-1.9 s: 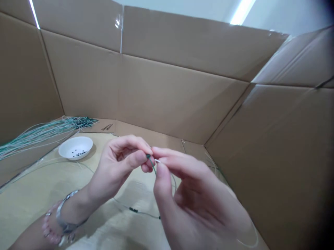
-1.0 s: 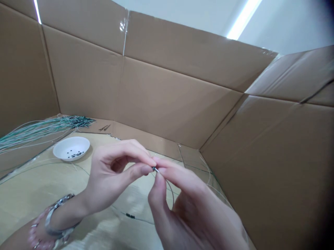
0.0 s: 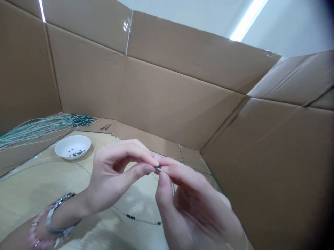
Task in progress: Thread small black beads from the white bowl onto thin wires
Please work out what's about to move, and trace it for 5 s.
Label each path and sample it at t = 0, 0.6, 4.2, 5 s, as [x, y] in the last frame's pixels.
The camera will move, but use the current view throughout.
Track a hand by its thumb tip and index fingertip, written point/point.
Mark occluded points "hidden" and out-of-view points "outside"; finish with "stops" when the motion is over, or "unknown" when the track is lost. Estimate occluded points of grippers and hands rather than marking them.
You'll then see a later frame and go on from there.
green wire with strung beads: [131, 217] [131, 214] [121, 241] [118, 245]
thin white wire: [211, 179] [210, 177] hidden [176, 194]
small black bead: [157, 169] [157, 168] [151, 178] [149, 164]
left hand: [157, 165]/[161, 166] [158, 166]/[161, 167] [151, 172]/[155, 177] [150, 160]/[149, 163]

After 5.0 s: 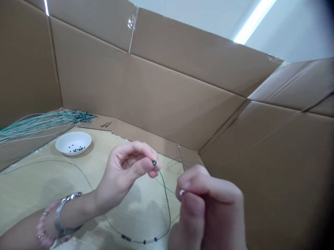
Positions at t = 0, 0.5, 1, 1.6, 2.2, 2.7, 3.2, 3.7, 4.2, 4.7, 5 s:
green wire with strung beads: [127, 238] [129, 236] [129, 234] [129, 234] [130, 233] [133, 228] [134, 227] [133, 226] [137, 213] [135, 206] [138, 195]
thin white wire: [182, 192] [181, 196] [183, 198] [183, 196] [228, 247] outside [219, 239] [215, 197] [209, 191] stops
small black bead: [154, 163] [160, 179] [161, 175] [162, 171] [160, 164] [159, 164] [156, 160] [154, 160] hidden hidden hidden
left hand: [156, 159]/[155, 162] [161, 175]/[164, 177] [162, 173]/[164, 175] [161, 169]/[163, 172] [157, 164]/[161, 166] [156, 163]/[161, 166] [151, 158]/[155, 160] [148, 158]/[152, 164] [121, 125]/[126, 127] [156, 148]/[158, 145] [151, 139]/[150, 143]
right hand: [192, 184]/[180, 192] [166, 180]/[163, 179] [166, 179]/[165, 176] [166, 173]/[160, 176] [162, 168]/[159, 169] [161, 167]/[156, 171] [160, 165]/[156, 167] [157, 163]/[154, 162] [156, 163]/[157, 166] [153, 147]/[154, 150] [148, 150]/[153, 155]

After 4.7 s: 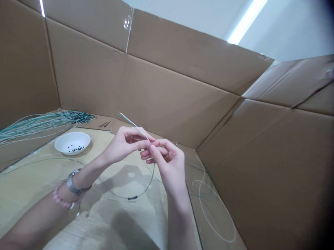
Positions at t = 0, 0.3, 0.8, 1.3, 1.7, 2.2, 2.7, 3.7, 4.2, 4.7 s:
green wire with strung beads: [133, 198] [135, 188] [137, 183] [129, 201] [131, 202] [135, 194] [139, 197] [138, 201] [136, 200] [134, 206]
thin white wire: [201, 183] [199, 182] [201, 182] [202, 183] [203, 182] [203, 182] [206, 183] [209, 184] [212, 187] [224, 199]
small black bead: hidden hidden hidden hidden hidden hidden [127, 148] [151, 145] [154, 149] [155, 153]
left hand: [152, 144]/[154, 141] [147, 135]/[146, 139] [134, 122]/[134, 125] [152, 148]/[147, 154] [152, 152]/[148, 157] [141, 148]/[139, 148] [129, 148]/[127, 147] [147, 141]/[150, 145] [154, 148]/[158, 148] [159, 151]/[155, 149]
right hand: [149, 143]/[150, 146] [145, 147]/[149, 151] [144, 152]/[148, 155] [155, 145]/[153, 137] [149, 141]/[146, 141] [158, 136]/[155, 142] [159, 136]/[154, 148] [155, 148]/[151, 153] [161, 154]/[156, 155] [162, 158]/[159, 162]

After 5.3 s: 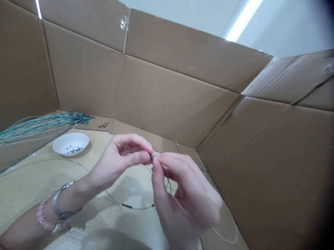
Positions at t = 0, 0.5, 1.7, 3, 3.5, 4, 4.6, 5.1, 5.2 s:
green wire with strung beads: [127, 206] [124, 208] [123, 213] [122, 211] [121, 211] [122, 212] [119, 215] [118, 217] [117, 217]
thin white wire: [222, 201] [223, 207] [226, 213] [225, 236] [199, 170] [200, 170] [198, 170] stops
small black bead: [151, 156] [152, 156] [153, 156] [149, 160] [150, 163] [150, 162] [151, 163] stops
left hand: [153, 154]/[150, 153] [152, 155]/[152, 156] [154, 152]/[152, 156] [146, 158]/[147, 161] [145, 159]/[148, 162] [144, 158]/[148, 162] [146, 159]/[149, 162] [147, 160]/[151, 164] [147, 160]/[152, 163]
right hand: [158, 158]/[153, 164] [156, 159]/[150, 165] [160, 160]/[151, 160] [156, 161]/[155, 173] [156, 163]/[155, 175] [156, 164]/[154, 173] [154, 164]/[151, 168] [160, 163]/[153, 168] [159, 163]/[152, 169]

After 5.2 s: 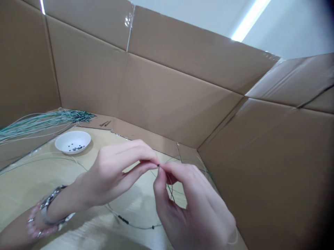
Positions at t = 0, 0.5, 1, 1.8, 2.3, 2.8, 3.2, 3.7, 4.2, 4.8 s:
green wire with strung beads: [124, 219] [123, 220] [125, 220] [133, 205] [136, 207] [138, 203] [138, 218] [136, 219] [136, 219] [136, 216]
thin white wire: [206, 174] [207, 173] [224, 205] [208, 186] [213, 189] [214, 190] [224, 198] stops
small black bead: [158, 165] [157, 160] [158, 159] [163, 195] [163, 195] hidden hidden hidden hidden hidden
small black bead: hidden hidden hidden hidden [129, 147] [139, 140] [158, 153] [160, 160] stops
left hand: [153, 162]/[157, 166] [151, 157]/[156, 160] [147, 150]/[151, 158] [140, 139]/[137, 140] [131, 150]/[129, 149] [145, 139]/[142, 141] [161, 151]/[158, 150] [164, 156]/[164, 153] [165, 156]/[162, 154] [161, 156]/[161, 156]
right hand: [165, 166]/[158, 172] [165, 164]/[159, 168] [164, 160]/[159, 165] [156, 141]/[155, 146] [158, 143]/[156, 146] [161, 146]/[156, 149] [166, 161]/[165, 170] [167, 163]/[161, 173] [167, 163]/[161, 174] [165, 162]/[159, 169]

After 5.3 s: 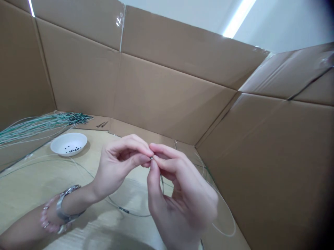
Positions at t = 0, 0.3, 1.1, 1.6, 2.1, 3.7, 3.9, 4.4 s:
green wire with strung beads: [124, 210] [122, 214] [117, 226] [117, 218] [115, 222] [123, 208] [119, 227] hidden
thin white wire: [210, 185] [207, 182] [215, 195] [197, 177] [193, 177] [209, 191] [227, 207] hidden
small black bead: [151, 158] [149, 159] [144, 163] [137, 156] [139, 158] [158, 195] [158, 195] hidden
small black bead: hidden hidden hidden hidden hidden hidden [140, 126] [120, 158]
left hand: [151, 155]/[154, 156] [152, 158]/[156, 161] [141, 160]/[143, 160] [137, 152]/[138, 147] [131, 147]/[136, 141] unknown
right hand: [156, 160]/[148, 167] [158, 163]/[148, 167] [151, 163]/[154, 135] [142, 160]/[139, 135] [144, 160]/[151, 129] [156, 144]/[153, 149] [166, 147]/[160, 151] [132, 163]/[126, 167]

